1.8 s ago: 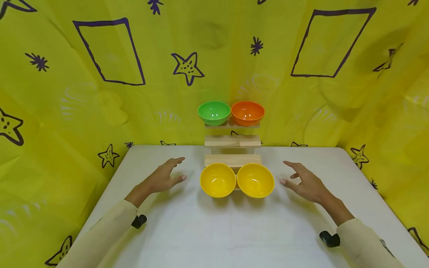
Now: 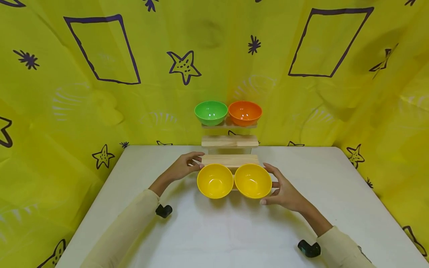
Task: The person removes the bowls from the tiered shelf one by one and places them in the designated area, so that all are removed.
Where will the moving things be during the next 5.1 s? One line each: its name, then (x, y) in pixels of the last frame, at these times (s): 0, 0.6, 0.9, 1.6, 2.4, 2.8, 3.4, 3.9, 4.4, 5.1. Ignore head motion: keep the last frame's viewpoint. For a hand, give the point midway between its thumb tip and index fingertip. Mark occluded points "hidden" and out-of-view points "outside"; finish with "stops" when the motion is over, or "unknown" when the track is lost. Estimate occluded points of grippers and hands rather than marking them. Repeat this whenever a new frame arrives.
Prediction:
yellow bowl: (253, 182) (253, 181) (253, 182) (254, 182) (261, 188) (264, 194) (256, 210) (244, 220) (231, 226) (215, 234)
right hand: (265, 182) (262, 182) (261, 182) (263, 182) (271, 189) (274, 196) (267, 209) (256, 217) (242, 223) (225, 230)

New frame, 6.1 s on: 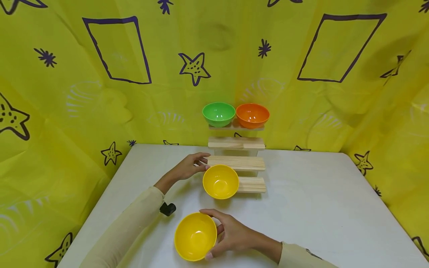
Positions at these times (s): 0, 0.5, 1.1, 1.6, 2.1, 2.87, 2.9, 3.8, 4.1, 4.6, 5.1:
yellow bowl: (196, 237) (188, 233) stops
right hand: (206, 232) (197, 230) (195, 229) (196, 229) (209, 227) (237, 226) (238, 224) (245, 182) (240, 182) (234, 182) (230, 181)

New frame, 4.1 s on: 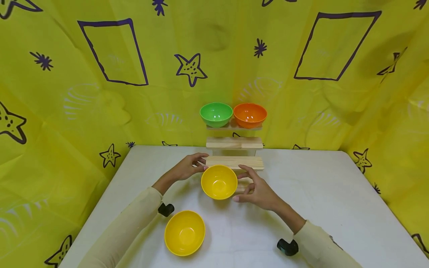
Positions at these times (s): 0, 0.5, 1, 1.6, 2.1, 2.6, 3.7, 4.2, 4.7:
yellow bowl: (219, 182) (219, 182) (219, 182) (219, 182) (221, 183) (225, 182) (232, 185) (235, 189) (235, 194)
right hand: (238, 182) (232, 182) (228, 181) (225, 182) (227, 182) (231, 181) (238, 185) (240, 189) (242, 194)

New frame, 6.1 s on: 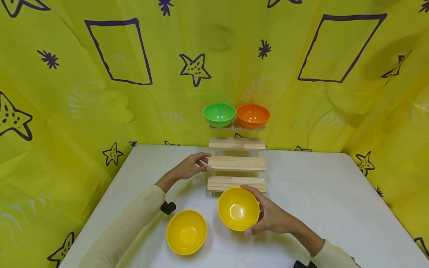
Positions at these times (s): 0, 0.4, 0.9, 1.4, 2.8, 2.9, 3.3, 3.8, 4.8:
yellow bowl: (239, 209) (238, 213) (237, 217) (234, 225) (230, 230) stops
right hand: (246, 208) (246, 212) (245, 215) (241, 223) (237, 228) (236, 228) (235, 230) (236, 230) (238, 227)

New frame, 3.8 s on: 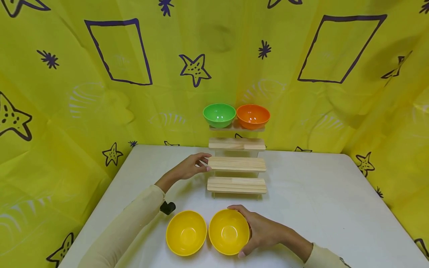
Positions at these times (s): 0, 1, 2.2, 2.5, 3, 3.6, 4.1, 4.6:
right hand: (236, 231) (238, 228) (271, 170) (275, 150) (278, 128) (275, 117) (268, 114) (263, 114)

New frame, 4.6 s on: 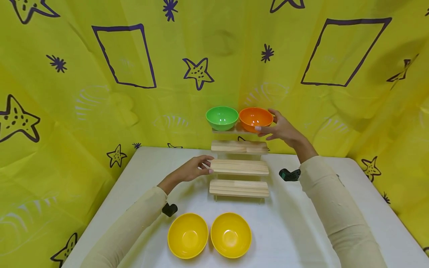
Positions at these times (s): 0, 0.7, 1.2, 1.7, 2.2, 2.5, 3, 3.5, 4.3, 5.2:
orange bowl: (256, 120) (257, 120) (262, 120) (268, 130) (272, 145) (274, 153) (276, 161) (276, 167) (276, 183) (276, 198)
right hand: (266, 117) (263, 118) (270, 119) (276, 130) (280, 146) (282, 154) (285, 161) (285, 168) (285, 183) (285, 199)

